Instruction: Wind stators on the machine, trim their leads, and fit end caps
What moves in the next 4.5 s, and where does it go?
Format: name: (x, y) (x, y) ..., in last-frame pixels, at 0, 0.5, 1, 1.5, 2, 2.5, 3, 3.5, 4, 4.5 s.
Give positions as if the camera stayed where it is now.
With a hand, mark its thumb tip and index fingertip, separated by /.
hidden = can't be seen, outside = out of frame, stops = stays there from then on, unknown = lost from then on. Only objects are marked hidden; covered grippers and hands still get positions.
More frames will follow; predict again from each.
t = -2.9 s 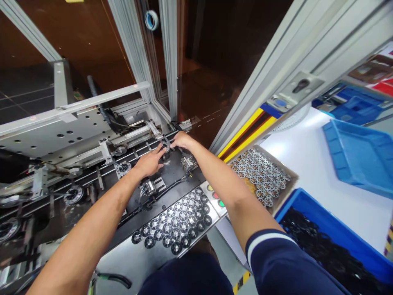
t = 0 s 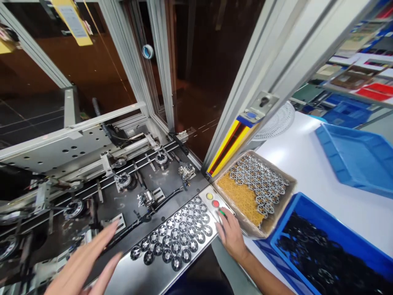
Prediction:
right hand: (218, 223)/(217, 212) (219, 222)/(216, 211) (219, 225)/(218, 215) (220, 231)/(220, 221) (218, 227)/(217, 217) (219, 232)/(218, 222) outside outside outside outside

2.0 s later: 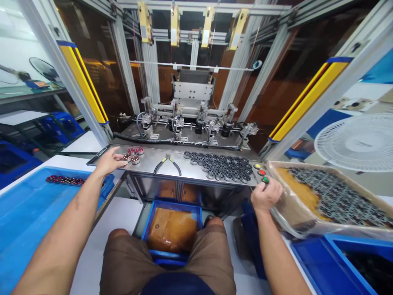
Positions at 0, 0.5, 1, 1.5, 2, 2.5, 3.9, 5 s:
copper-wound stator: (127, 158) (108, 155) (154, 199) (162, 214) (167, 209) (169, 219) (173, 223) (171, 223)
left hand: (128, 158)/(122, 149) (117, 157)/(102, 147) (158, 209)/(136, 181) (167, 223)/(148, 184) (169, 219)/(155, 184) (173, 229)/(164, 191) (178, 232)/(175, 208) (176, 232)/(175, 211)
right hand: (262, 183)/(265, 177) (262, 182)/(265, 176) (164, 204)/(169, 200) (181, 238)/(176, 232) (172, 249)/(169, 245) (176, 230)/(182, 238) (180, 229)/(185, 221) (183, 228)/(186, 223)

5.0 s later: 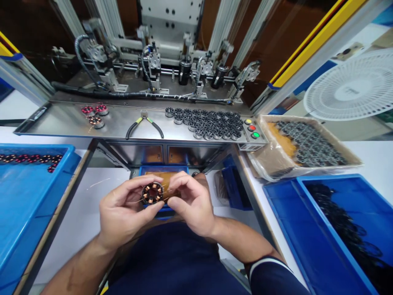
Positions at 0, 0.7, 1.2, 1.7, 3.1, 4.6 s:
copper-wound stator: (153, 194) (153, 198) (151, 198) (154, 203) (159, 187) (167, 198)
left hand: (161, 201)/(155, 180) (160, 205)/(157, 183) (159, 205)/(156, 182) (163, 211)/(163, 187) (154, 196)/(164, 180) (167, 211)/(156, 187)
right hand: (167, 199)/(171, 191) (175, 200)/(175, 200) (171, 206)/(164, 208) (166, 225)/(163, 202) (173, 189)/(171, 192) (177, 188)/(178, 198)

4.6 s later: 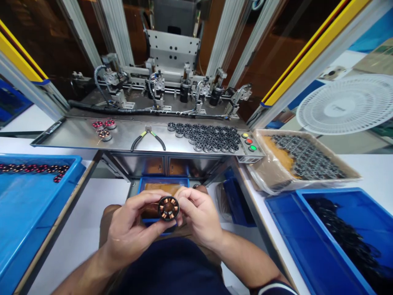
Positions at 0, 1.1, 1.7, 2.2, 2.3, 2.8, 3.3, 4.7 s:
copper-wound stator: (168, 208) (171, 205) (170, 200) (168, 214) (163, 205) (149, 213) (138, 215) (154, 192)
left hand: (168, 221)/(159, 197) (170, 211)/(176, 203) (171, 208)/(170, 196) (163, 188)/(181, 223) (162, 203)/(172, 203) (140, 193)/(171, 217) (113, 207)/(147, 191) (152, 201)/(148, 189)
right hand: (178, 198)/(178, 208) (185, 215)/(182, 212) (185, 207)/(181, 204) (180, 205)/(174, 217) (179, 201)/(171, 214) (161, 205)/(153, 219) unknown

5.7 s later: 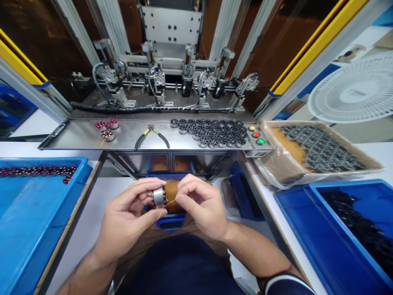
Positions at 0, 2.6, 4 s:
copper-wound stator: (160, 197) (101, 200) (140, 198)
green and black wire cutters: (151, 134) hidden (170, 221)
left hand: (164, 208)/(162, 186) (106, 214)/(109, 182) (137, 199)/(137, 191)

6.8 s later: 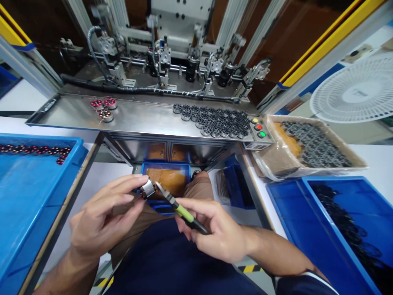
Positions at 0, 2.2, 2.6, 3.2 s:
copper-wound stator: (148, 188) hidden (45, 158) (45, 158)
copper-wound stator: (106, 115) (95, 111) (135, 165) (156, 182)
green and black wire cutters: (179, 209) (153, 113) stops
left hand: (139, 200)/(135, 198) (111, 120)/(100, 105) (139, 175)/(111, 148) (157, 189)/(139, 161)

